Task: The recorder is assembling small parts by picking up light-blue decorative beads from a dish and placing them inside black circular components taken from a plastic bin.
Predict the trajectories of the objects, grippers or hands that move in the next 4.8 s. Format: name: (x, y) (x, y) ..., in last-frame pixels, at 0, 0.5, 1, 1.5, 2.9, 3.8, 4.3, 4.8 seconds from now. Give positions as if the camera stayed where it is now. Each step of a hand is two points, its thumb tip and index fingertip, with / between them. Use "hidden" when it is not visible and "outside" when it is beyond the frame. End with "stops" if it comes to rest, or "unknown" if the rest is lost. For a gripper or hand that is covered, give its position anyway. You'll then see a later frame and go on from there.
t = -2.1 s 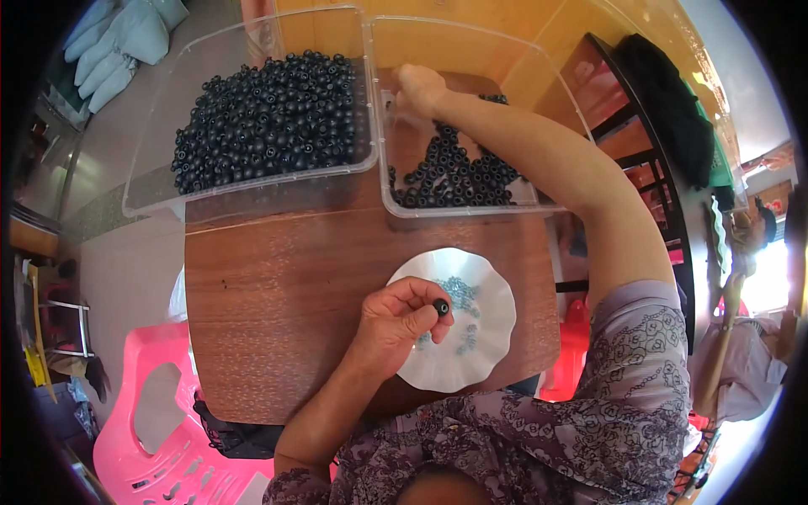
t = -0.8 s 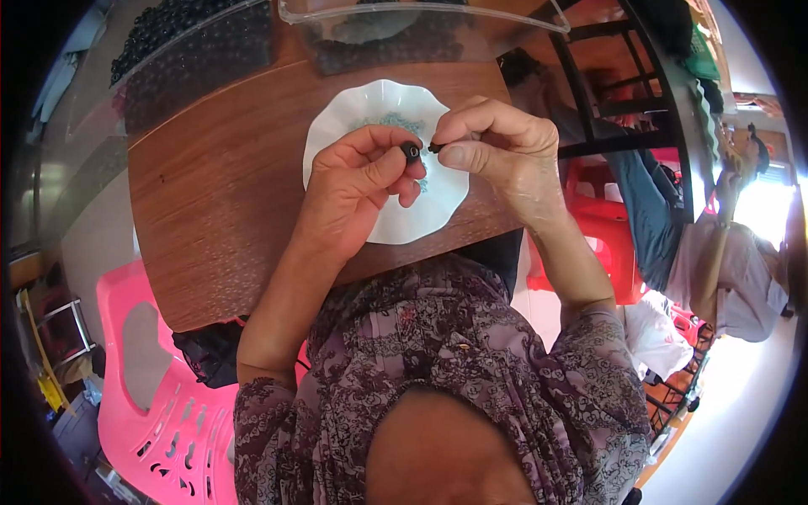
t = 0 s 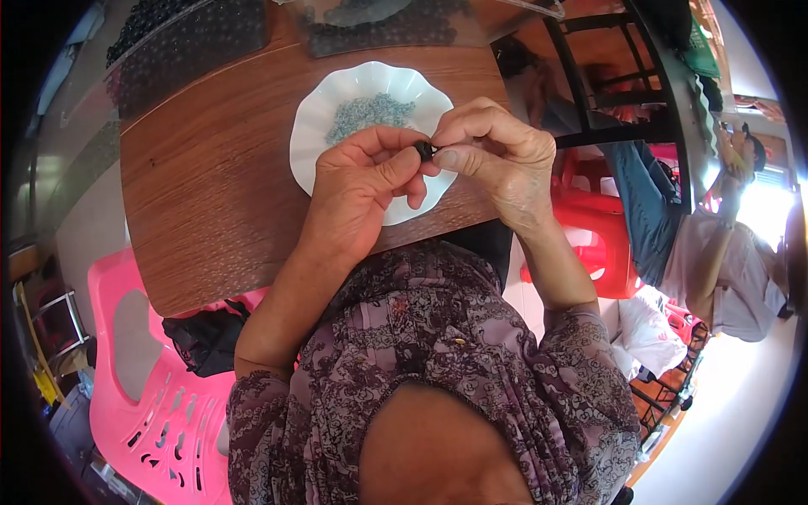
small black insert: (433, 149) (432, 156) (437, 155) (422, 146) (412, 137) (424, 140) hidden hidden
left hand: (409, 147)/(423, 137) (420, 155)/(428, 142) (425, 161)/(429, 152) (415, 154)/(418, 146) (407, 148)/(408, 133) (405, 147)/(420, 147) (414, 158)/(421, 153) (428, 174)/(433, 166)
right hand: (440, 159)/(441, 140) (443, 159)/(442, 147) (446, 159)/(441, 147) (427, 171)/(427, 142) (413, 160)/(416, 130) (420, 161)/(434, 135) (411, 180)/(427, 142) (430, 180)/(438, 146)

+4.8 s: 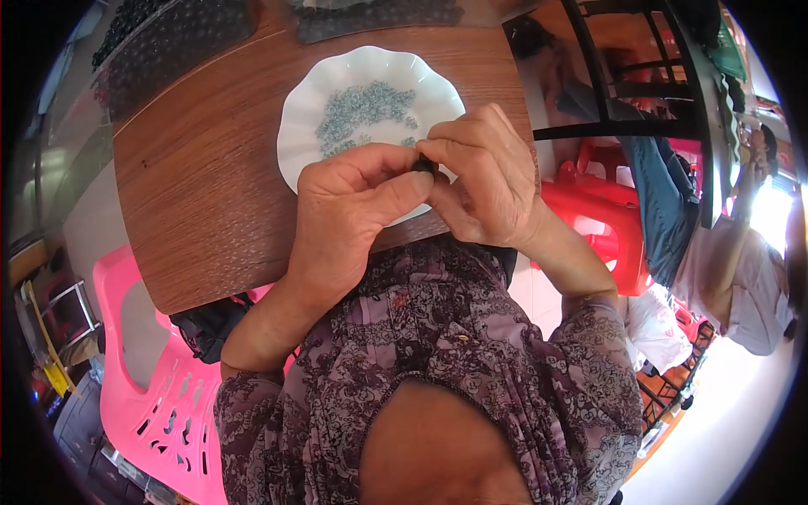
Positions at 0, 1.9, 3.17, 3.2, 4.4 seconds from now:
black round shell: (424, 165) (136, 40) hidden hidden hidden
left hand: (424, 178)/(430, 167) (169, 26)/outside outside outside outside
right hand: (428, 181)/(435, 147) (398, 142)/(385, 137) (439, 135)/(437, 116) (442, 136)/(440, 116) (475, 145)/(479, 121)

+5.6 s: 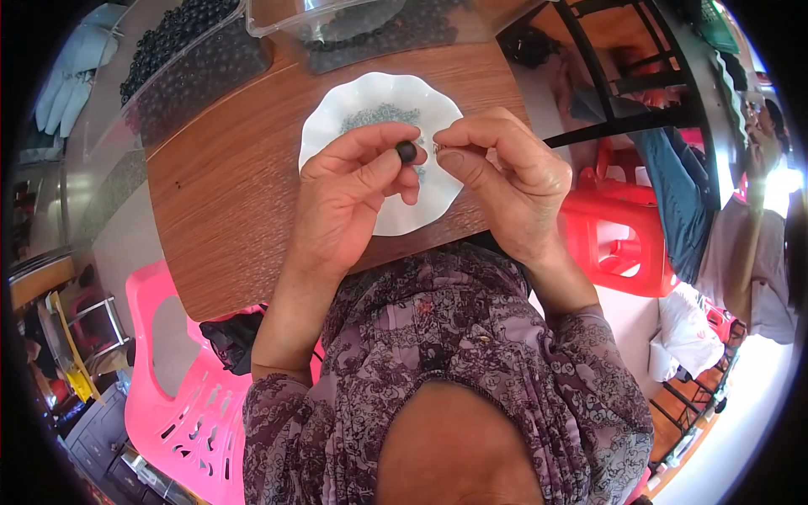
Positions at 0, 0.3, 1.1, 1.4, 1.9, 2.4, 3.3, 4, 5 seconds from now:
black round shell: (405, 151) (405, 156) (414, 160) (411, 137) (412, 127) (400, 138) (401, 137) (400, 135) (404, 128)
left hand: (389, 153)/(406, 128) (393, 156)/(411, 136) (405, 161)/(416, 145) (403, 138)/(414, 125) (406, 129)/(417, 121) (395, 140)/(404, 132) (395, 138)/(404, 130) (395, 138)/(403, 127) (390, 128)/(407, 118)
right hand: (446, 155)/(449, 139) (443, 157)/(446, 142) (436, 168)/(431, 146) (435, 174)/(420, 134) (481, 42)/(479, 16) outside outside outside (452, 139)/(447, 107)

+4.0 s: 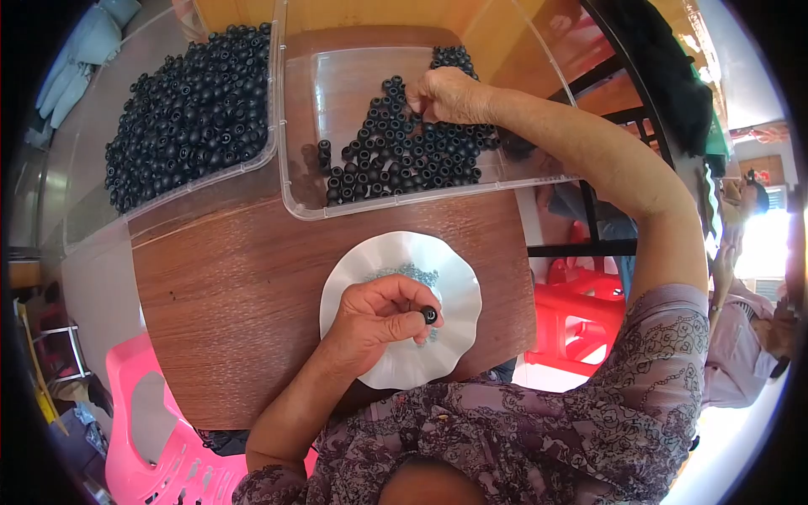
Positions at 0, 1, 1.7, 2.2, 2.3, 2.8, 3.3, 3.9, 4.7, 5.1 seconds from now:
black round shell: (428, 314) (439, 320) (463, 377) (484, 398) (481, 399) (476, 392) (469, 378) (465, 362) stops
small black insert: hidden (483, 341) (474, 386) (493, 400) (490, 403) (485, 402) (476, 379) (469, 356) (474, 361) (477, 364)
left hand: (424, 319)/(431, 306) (427, 322)/(441, 308) (457, 383)/(466, 364) (480, 404)/(485, 384) (479, 405)/(484, 386) (474, 397)/(475, 379) (467, 385)/(469, 367) (459, 366)/(459, 348) (465, 365)/(466, 349) (465, 367)/(465, 350)
right hand: (434, 111)/(421, 109) (485, 345)/(488, 323) (488, 375)/(491, 385) (497, 397)/(505, 397) (499, 398)/(504, 400) (493, 396)/(492, 402) (487, 376)/(484, 375) (463, 369)/(475, 356) (472, 362)/(485, 361) (480, 362)/(488, 359)

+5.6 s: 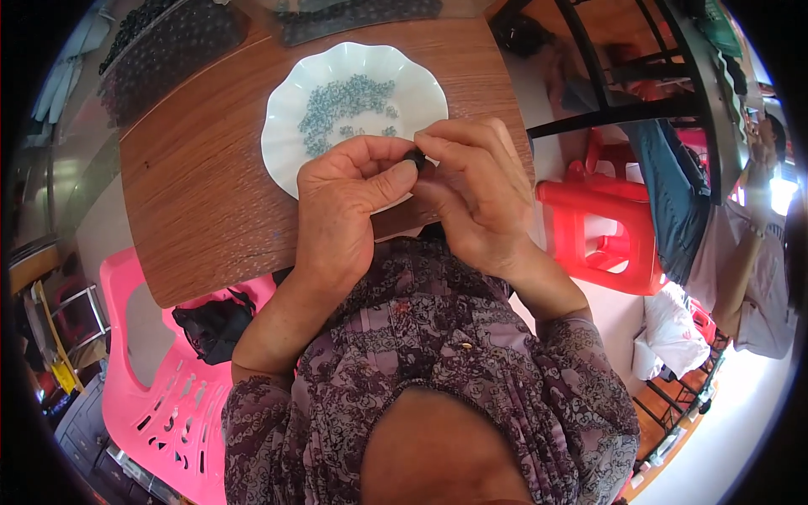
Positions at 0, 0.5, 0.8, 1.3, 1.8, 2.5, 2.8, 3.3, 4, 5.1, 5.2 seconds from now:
black round shell: (414, 160) (419, 163) (421, 159) (419, 164) (420, 173) (366, 148) (158, 30) hidden hidden hidden hidden
left hand: (410, 161)/(412, 146) (412, 161)/(417, 149) (410, 162)/(417, 149) (405, 162)/(412, 157) (405, 168)/(414, 166) (368, 158)/(364, 141) (165, 38)/(156, 24) unknown
right hand: (431, 174)/(430, 144) (429, 171)/(431, 142) (428, 169)/(434, 136) (420, 171)/(430, 140) (411, 186)/(427, 158) (421, 177)/(424, 131) (555, 240)/(581, 221) unknown

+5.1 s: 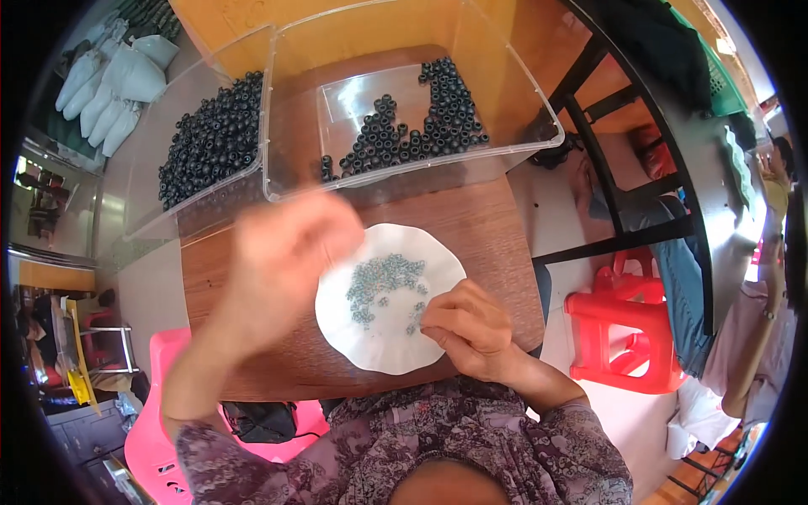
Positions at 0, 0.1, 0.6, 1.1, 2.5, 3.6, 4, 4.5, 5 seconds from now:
black round shell: hidden hidden hidden hidden (373, 73) (411, 313) (400, 303) (388, 291) (382, 290)
left hand: (363, 227)/(355, 232) (356, 120)/(349, 118) (409, 61)/(431, 57) (371, 72)/(385, 72) (371, 69)/(372, 73) (401, 310)/(414, 298) (380, 297)/(395, 285) (377, 293)/(393, 281) (373, 291)/(388, 280)
right hand: (428, 328)/(431, 318) (429, 328)/(429, 320) (449, 324)/(454, 312) (458, 314)/(462, 302) (459, 302)/(464, 294) (431, 329)/(428, 322) (424, 325)/(394, 301) (436, 72)/(431, 67) (427, 81)/(424, 84)

